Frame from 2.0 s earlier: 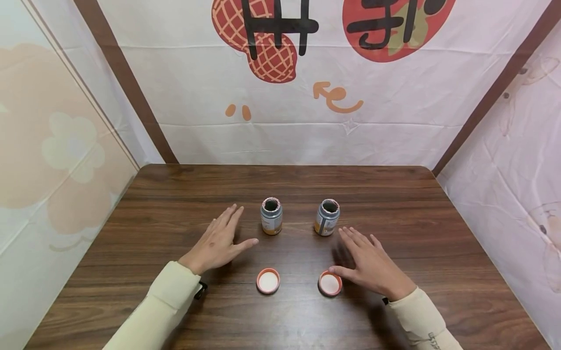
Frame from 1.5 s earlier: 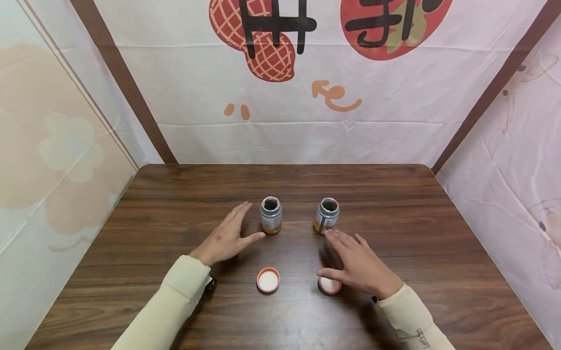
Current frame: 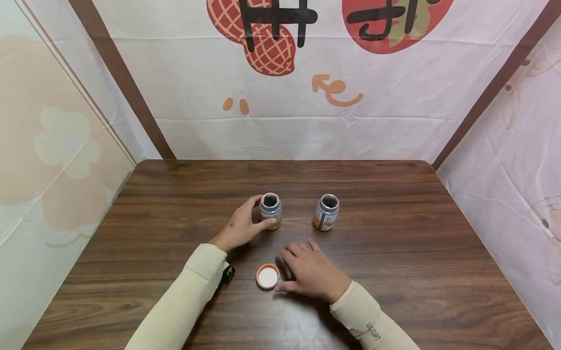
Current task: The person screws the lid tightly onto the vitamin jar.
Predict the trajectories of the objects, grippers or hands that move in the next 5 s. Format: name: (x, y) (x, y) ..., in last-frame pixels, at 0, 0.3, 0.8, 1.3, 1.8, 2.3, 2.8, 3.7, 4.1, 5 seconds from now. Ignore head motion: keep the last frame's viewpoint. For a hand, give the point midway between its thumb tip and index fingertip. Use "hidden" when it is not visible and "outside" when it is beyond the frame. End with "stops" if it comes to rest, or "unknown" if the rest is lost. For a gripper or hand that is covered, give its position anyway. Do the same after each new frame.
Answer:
gray vitamin jar: (271, 212) (271, 212) (271, 211) (269, 212) (266, 215) (266, 218) (267, 225) (265, 232) (266, 235) (266, 238)
gray lid with orange and white interior: (267, 277) (267, 277) (266, 276) (270, 264) (278, 249) (287, 236) (290, 226) (281, 229) (280, 233) (280, 236)
left hand: (260, 208) (259, 208) (261, 208) (259, 209) (258, 212) (258, 219) (259, 225) (263, 234) (265, 236) (267, 238)
right hand: (265, 268) (257, 276) (256, 278) (261, 268) (263, 252) (274, 240) (274, 226) (266, 229) (265, 233) (266, 237)

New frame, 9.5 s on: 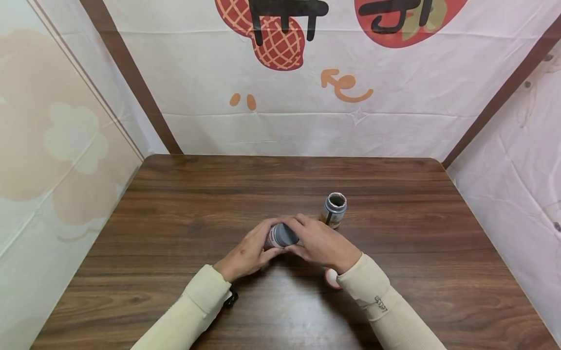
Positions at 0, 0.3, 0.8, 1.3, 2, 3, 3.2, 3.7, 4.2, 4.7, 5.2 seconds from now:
gray vitamin jar: (271, 239) (272, 237) (270, 229) (261, 218) (254, 211) stops
gray lid with orange and white interior: (285, 233) (283, 230) (272, 217) (260, 204) (251, 196) stops
left hand: (273, 235) (270, 234) (262, 220) (250, 208) (241, 201) (270, 228) (282, 221) (310, 207) (326, 204) (323, 204) (322, 208)
right hand: (272, 235) (273, 235) (272, 233) (261, 224) (252, 218) (279, 235) (288, 242) (311, 264) (321, 275) (324, 277) (321, 270)

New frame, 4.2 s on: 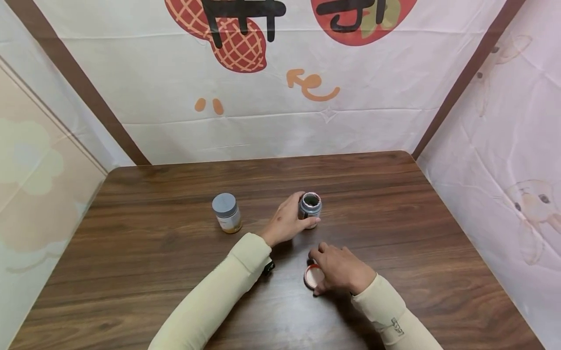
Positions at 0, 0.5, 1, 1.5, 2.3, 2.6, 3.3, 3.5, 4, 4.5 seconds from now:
gray vitamin jar: (309, 209) (309, 210) (307, 214) (300, 218) (290, 228) (289, 233) (293, 236) (293, 236) (288, 237) (287, 236)
gray lid with orange and white interior: (314, 277) (312, 276) (308, 270) (308, 261) (317, 240) (317, 236) (316, 235) (315, 235) (304, 234) (303, 234)
left hand: (301, 205) (299, 206) (298, 210) (291, 216) (281, 227) (281, 232) (285, 237) stops
right hand: (301, 278) (304, 280) (300, 273) (296, 263) (305, 244) (303, 239) (298, 239) (295, 238) (287, 237) (285, 236)

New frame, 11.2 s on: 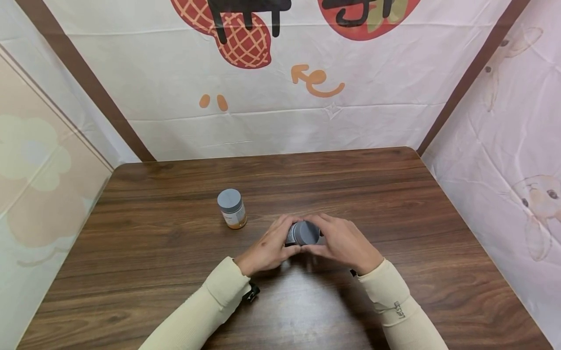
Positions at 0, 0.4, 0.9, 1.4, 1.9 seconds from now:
gray vitamin jar: (291, 234) (290, 235) (293, 233) (294, 232) (305, 223)
gray lid with orange and white interior: (307, 232) (305, 233) (307, 229) (308, 226) (307, 210)
left hand: (291, 234) (291, 233) (295, 232) (295, 227) (296, 213)
right hand: (292, 234) (291, 233) (293, 232) (294, 225) (302, 223)

